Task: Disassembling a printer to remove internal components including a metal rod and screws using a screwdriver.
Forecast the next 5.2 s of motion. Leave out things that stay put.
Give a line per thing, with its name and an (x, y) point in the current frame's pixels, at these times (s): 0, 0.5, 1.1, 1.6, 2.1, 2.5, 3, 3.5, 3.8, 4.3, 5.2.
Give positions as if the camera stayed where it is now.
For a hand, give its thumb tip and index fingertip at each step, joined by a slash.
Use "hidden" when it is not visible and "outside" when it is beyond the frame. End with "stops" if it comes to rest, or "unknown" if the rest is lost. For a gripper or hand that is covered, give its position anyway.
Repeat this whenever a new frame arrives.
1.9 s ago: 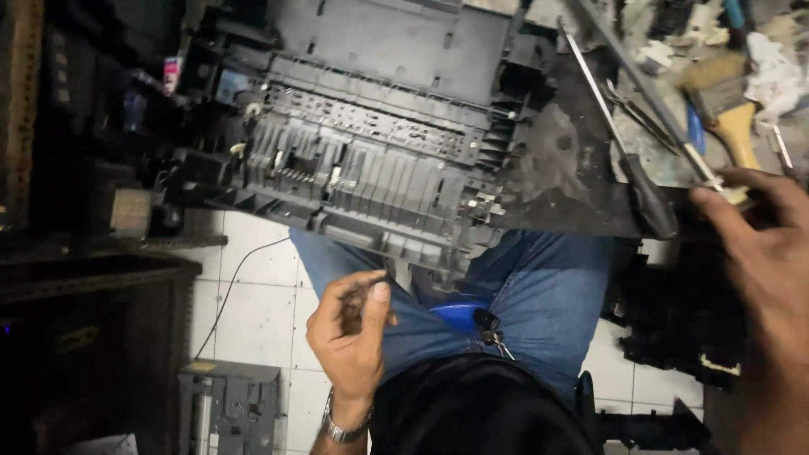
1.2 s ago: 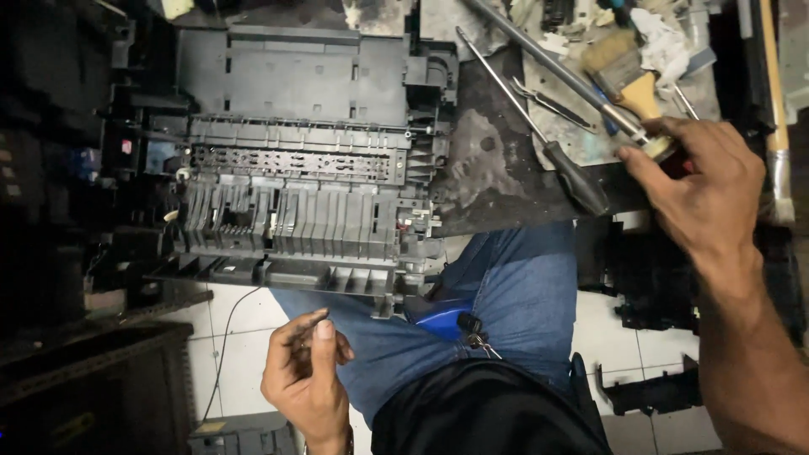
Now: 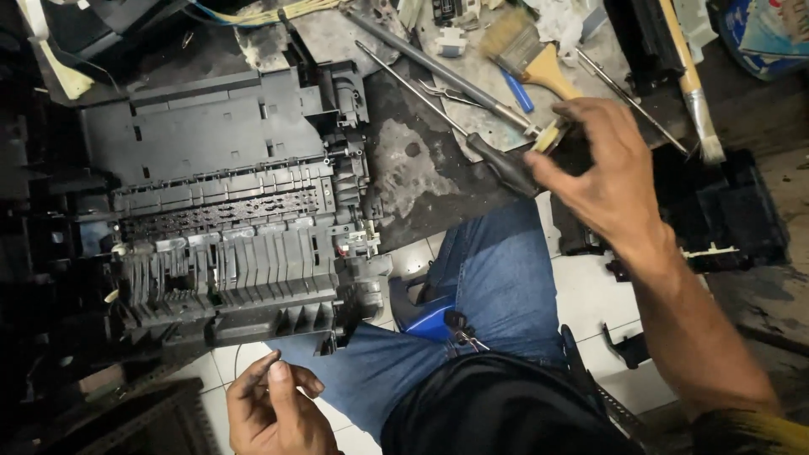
metal roller rod with cream gear: (453, 77) (464, 133) stops
long black-handled screwdriver: (451, 123) (451, 123) (472, 144) (536, 147) (563, 229) (522, 240) (512, 234) (513, 235) (516, 240) (523, 239) (513, 249)
gray plastic printer chassis: (225, 212) (225, 212) (225, 212) (225, 212) (225, 212) (225, 212) (225, 212) (225, 212) (225, 212) (225, 212) (241, 229)
left hand: (275, 370)/(274, 363) (231, 398)/(277, 403) (253, 376)/(244, 372) (302, 369)/(331, 381) (439, 315)/(444, 287) (430, 258)/(453, 243) (421, 248)/(442, 239) (419, 252)/(440, 250) (429, 316)/(437, 308) (355, 358)/(301, 309) (352, 341)/(323, 330)
right hand: (538, 154)/(562, 107) (657, 151)/(675, 155) (532, 215)/(549, 182) (639, 211)/(630, 183) (676, 208)/(651, 206) (631, 221)/(621, 216) (605, 216)/(608, 207) (608, 210)/(609, 205) (621, 206)/(600, 221) (614, 213)/(596, 224) (608, 227)/(591, 228)

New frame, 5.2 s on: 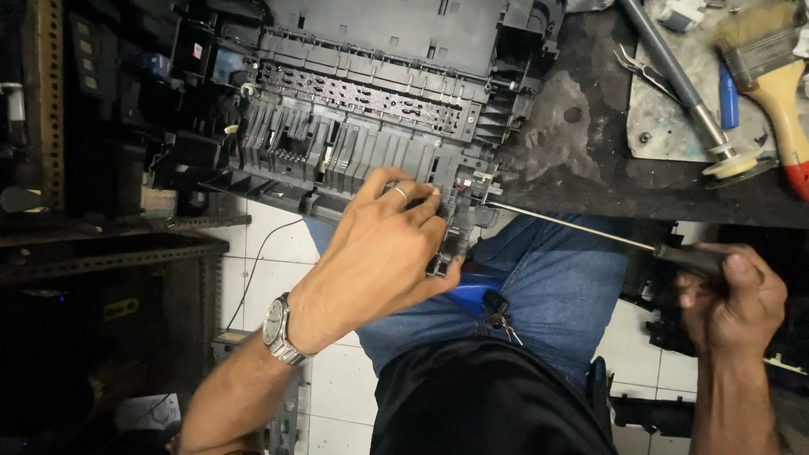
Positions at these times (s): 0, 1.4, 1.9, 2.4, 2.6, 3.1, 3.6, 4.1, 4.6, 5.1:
long black-handled screwdriver: (619, 239) (636, 243) (643, 246) (640, 247) (638, 250) (641, 251) (638, 248) (663, 251) (769, 241) (798, 232)
gray plastic printer chassis: (363, 101) (364, 106) (366, 109) (362, 108) (361, 106) (365, 106) (366, 102) (380, 93) stops
left hand: (457, 260)/(428, 238) (458, 262)/(429, 238) (456, 265)/(429, 238) (456, 264)/(430, 235) (456, 268)/(428, 241) (460, 269)/(432, 240) (464, 271)/(429, 235) (425, 326)/(390, 252) (627, 258)/(617, 241) (702, 109)/(712, 88)
right hand: (735, 255)/(708, 249) (766, 270)/(749, 246) (762, 287)/(770, 249) (769, 275)/(750, 254) (793, 276)/(743, 254) (768, 298)/(766, 259) (772, 281)/(756, 254) (772, 295)/(780, 270) outside outside

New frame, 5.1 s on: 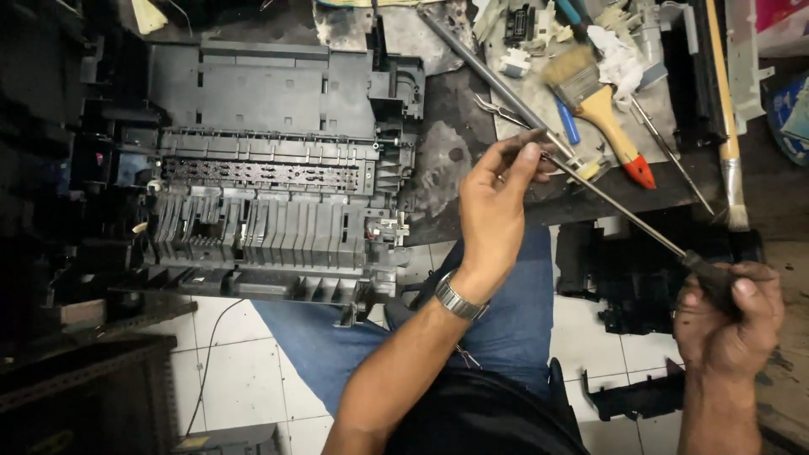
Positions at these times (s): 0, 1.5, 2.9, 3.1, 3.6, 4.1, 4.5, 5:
long black-handled screwdriver: (647, 230) (492, 138) (458, 129) stops
left hand: (532, 153)/(539, 135) (438, 330)/(431, 323) (377, 297)/(353, 290) (377, 296)/(352, 289) (372, 299)/(349, 292) stops
right hand: (743, 288)/(746, 273) (511, 219)/(509, 195) (404, 229)/(416, 227) (407, 229)/(420, 230) (407, 238)/(415, 239) (380, 229)/(385, 228) (376, 227)/(383, 227) (373, 225)/(373, 215)

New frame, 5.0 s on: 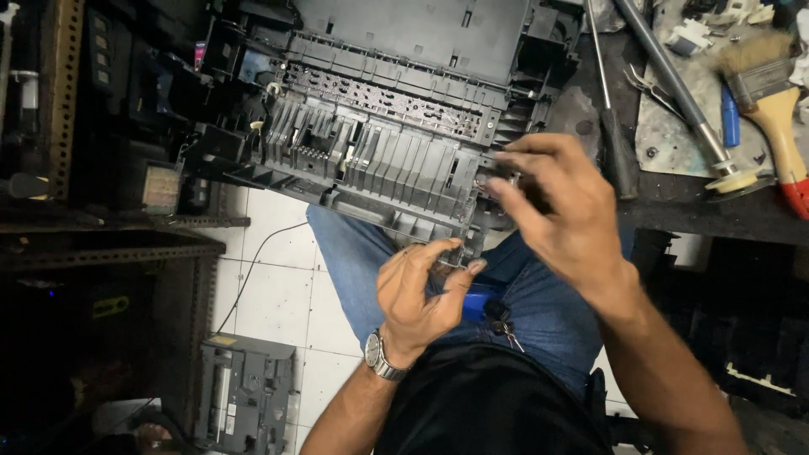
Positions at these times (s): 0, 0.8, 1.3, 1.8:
gray plastic printer chassis: (382, 104) (386, 108) (385, 117) (371, 126)
left hand: (474, 256)/(457, 241) (478, 255)/(455, 236) (488, 276)/(467, 245) (509, 281)/(480, 248)
right hand: (496, 179)/(501, 168) (495, 229)/(490, 193) (507, 247)/(514, 194) (533, 230)/(538, 193)

